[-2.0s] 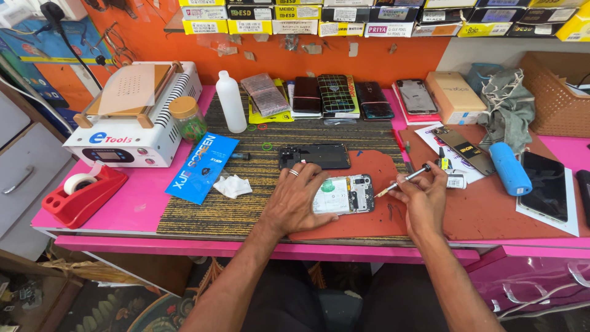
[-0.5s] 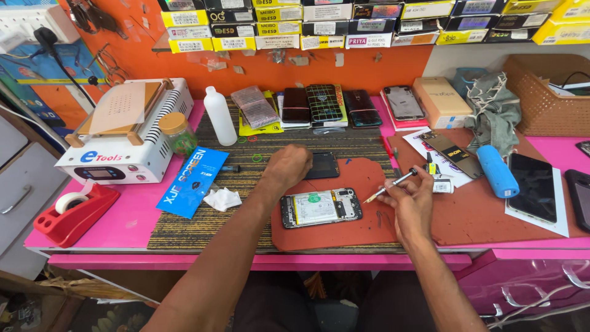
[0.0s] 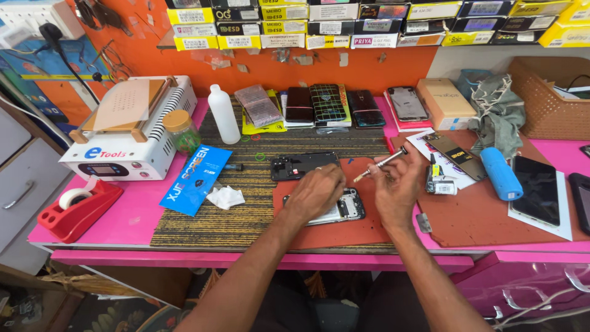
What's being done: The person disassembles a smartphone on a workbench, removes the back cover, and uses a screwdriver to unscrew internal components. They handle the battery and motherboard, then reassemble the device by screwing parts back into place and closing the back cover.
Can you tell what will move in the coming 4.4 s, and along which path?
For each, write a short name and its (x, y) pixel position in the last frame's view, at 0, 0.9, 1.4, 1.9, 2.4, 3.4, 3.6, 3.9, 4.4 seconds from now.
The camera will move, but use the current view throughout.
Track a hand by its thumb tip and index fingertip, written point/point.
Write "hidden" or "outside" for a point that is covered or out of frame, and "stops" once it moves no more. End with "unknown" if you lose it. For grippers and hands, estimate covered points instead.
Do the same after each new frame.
silver precision screwdriver: (380, 164) (370, 163) (364, 164) (353, 162) (352, 160) (354, 160) (352, 164) (351, 162) (386, 170)
left hand: (344, 185)/(340, 183) (346, 184)/(345, 184) (332, 189)/(345, 184) (305, 176)/(309, 172) (295, 177)/(295, 174) (291, 176)/(293, 172) (290, 170)/(291, 165) (307, 157)/(307, 154) (321, 156)/(313, 155)
right hand: (372, 168)/(404, 142) (362, 172)/(386, 142) (359, 174)/(375, 144) (344, 174)/(360, 138) (343, 165)/(360, 131) (346, 161)/(359, 133) (350, 166)/(356, 136) (346, 167)/(353, 136) (384, 167)/(411, 151)

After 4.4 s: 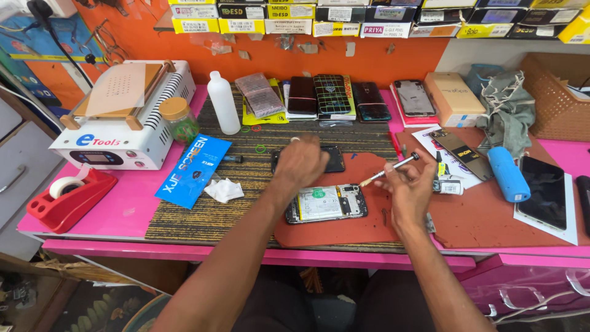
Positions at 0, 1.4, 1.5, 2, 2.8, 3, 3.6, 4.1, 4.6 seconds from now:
silver precision screwdriver: (389, 170) (385, 180) (384, 183) (383, 187) (372, 185) stops
left hand: (322, 153)/(314, 151) (354, 210)/(361, 204) (351, 210)/(362, 203) (351, 214)/(359, 207) (283, 167)/(283, 164) (283, 167)/(283, 165) (281, 168)/(281, 162) (285, 166)/(286, 162) (290, 167)/(287, 161)
right hand: (388, 167)/(416, 151) (378, 188)/(400, 155) (379, 190)/(397, 159) (378, 194)/(396, 165) (367, 188)/(379, 157) (361, 190)/(381, 155) (371, 190)/(374, 157) (362, 194)/(381, 159) (372, 190)/(377, 159)

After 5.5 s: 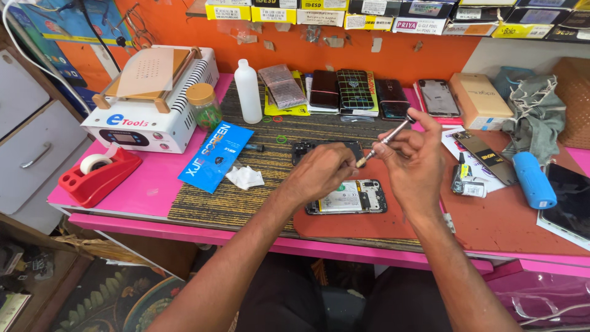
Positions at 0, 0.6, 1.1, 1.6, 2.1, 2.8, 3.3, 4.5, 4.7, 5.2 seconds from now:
silver precision screwdriver: (385, 141) (397, 157) (398, 162) (416, 157) (403, 158) (412, 163) (414, 172) (416, 170) (415, 171) (401, 168)
left hand: (357, 172)/(349, 169) (370, 186)/(367, 179) (343, 217)/(332, 166) (343, 223)/(338, 168) (343, 223)/(339, 170) (344, 223)/(338, 172) (344, 223)/(338, 173) (343, 224)/(337, 175) (343, 223)/(334, 170) (342, 220)/(330, 166)
right hand: (377, 145)/(411, 110) (389, 167)/(416, 130) (392, 169)/(416, 136) (409, 164)/(441, 132) (396, 165)/(423, 134) (405, 170)/(436, 140) (407, 178)/(436, 149) (411, 175)/(441, 147) (409, 176)/(440, 148) (397, 173)/(419, 144)

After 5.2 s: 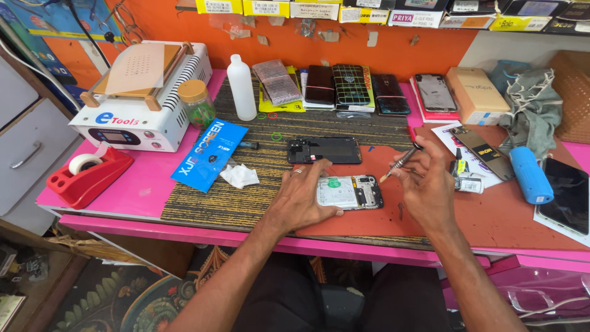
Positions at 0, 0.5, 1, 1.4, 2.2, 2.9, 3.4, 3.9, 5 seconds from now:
silver precision screwdriver: (399, 163) (394, 161) (385, 159) (383, 155) (387, 159) (382, 156) (382, 155) (382, 157) (323, 144)
left hand: (339, 217)/(327, 162) (339, 217)/(326, 163) (339, 217)/(325, 163) (339, 215)/(327, 163) (300, 151)/(299, 148) (301, 146)/(304, 145) (302, 149)/(301, 150) (310, 143)/(302, 143) (304, 178)/(301, 176)
right hand: (394, 169)/(417, 139) (391, 167)/(410, 136) (375, 170)/(397, 132) (376, 162)/(393, 128) (378, 161)/(394, 128) (373, 162)/(390, 130) (376, 162)/(389, 128) (380, 164)/(391, 129) (321, 150)/(340, 114)

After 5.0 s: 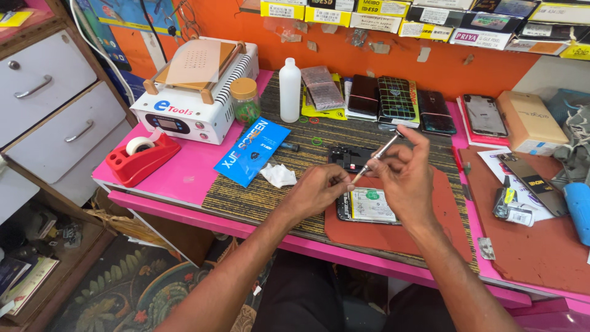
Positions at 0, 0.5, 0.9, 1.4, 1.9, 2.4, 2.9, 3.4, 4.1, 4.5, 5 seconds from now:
silver precision screwdriver: (376, 157) (349, 179) (349, 184) (350, 180) (348, 178) (350, 178) (348, 180) (442, 181) (456, 194) stops
left hand: (352, 187)/(347, 185) (316, 209)/(333, 203) (315, 211)/(334, 204) (314, 188)/(329, 178) (314, 182)/(323, 179) (314, 181)/(323, 179) (314, 181)/(323, 180) (340, 166)/(341, 159) (348, 169)/(345, 162) (344, 165)/(341, 161) (346, 166)/(347, 160)
right hand: (373, 162)/(399, 129) (351, 186)/(358, 153) (351, 191)/(358, 160) (337, 194)/(356, 158) (336, 191)/(354, 156) (337, 192)/(355, 154) (336, 191)/(352, 157) (441, 178)/(465, 150) (452, 200)/(470, 181) stops

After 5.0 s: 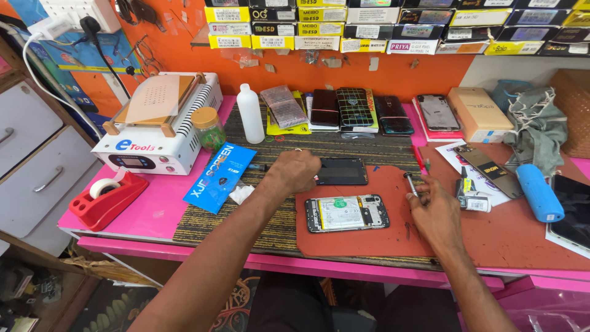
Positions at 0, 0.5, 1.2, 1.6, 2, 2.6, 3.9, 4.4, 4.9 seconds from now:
silver precision screwdriver: (412, 188) (415, 187) (418, 187) (419, 187) (419, 187) (427, 188) stops
small red and black memory card: (316, 178) (316, 178) (316, 178) (316, 178) (336, 177) (368, 174) (407, 193) stops
left hand: (306, 177)/(306, 172) (312, 177)/(312, 168) (311, 173)/(310, 169) (302, 172)/(303, 172) (309, 178)/(308, 172) (363, 178)/(356, 170) (311, 182)/(321, 178) stops
right hand: (410, 196)/(424, 176) (414, 195)/(428, 174) (417, 194)/(433, 176) (417, 194)/(433, 175) (417, 194)/(433, 175) (421, 194)/(432, 181) stops

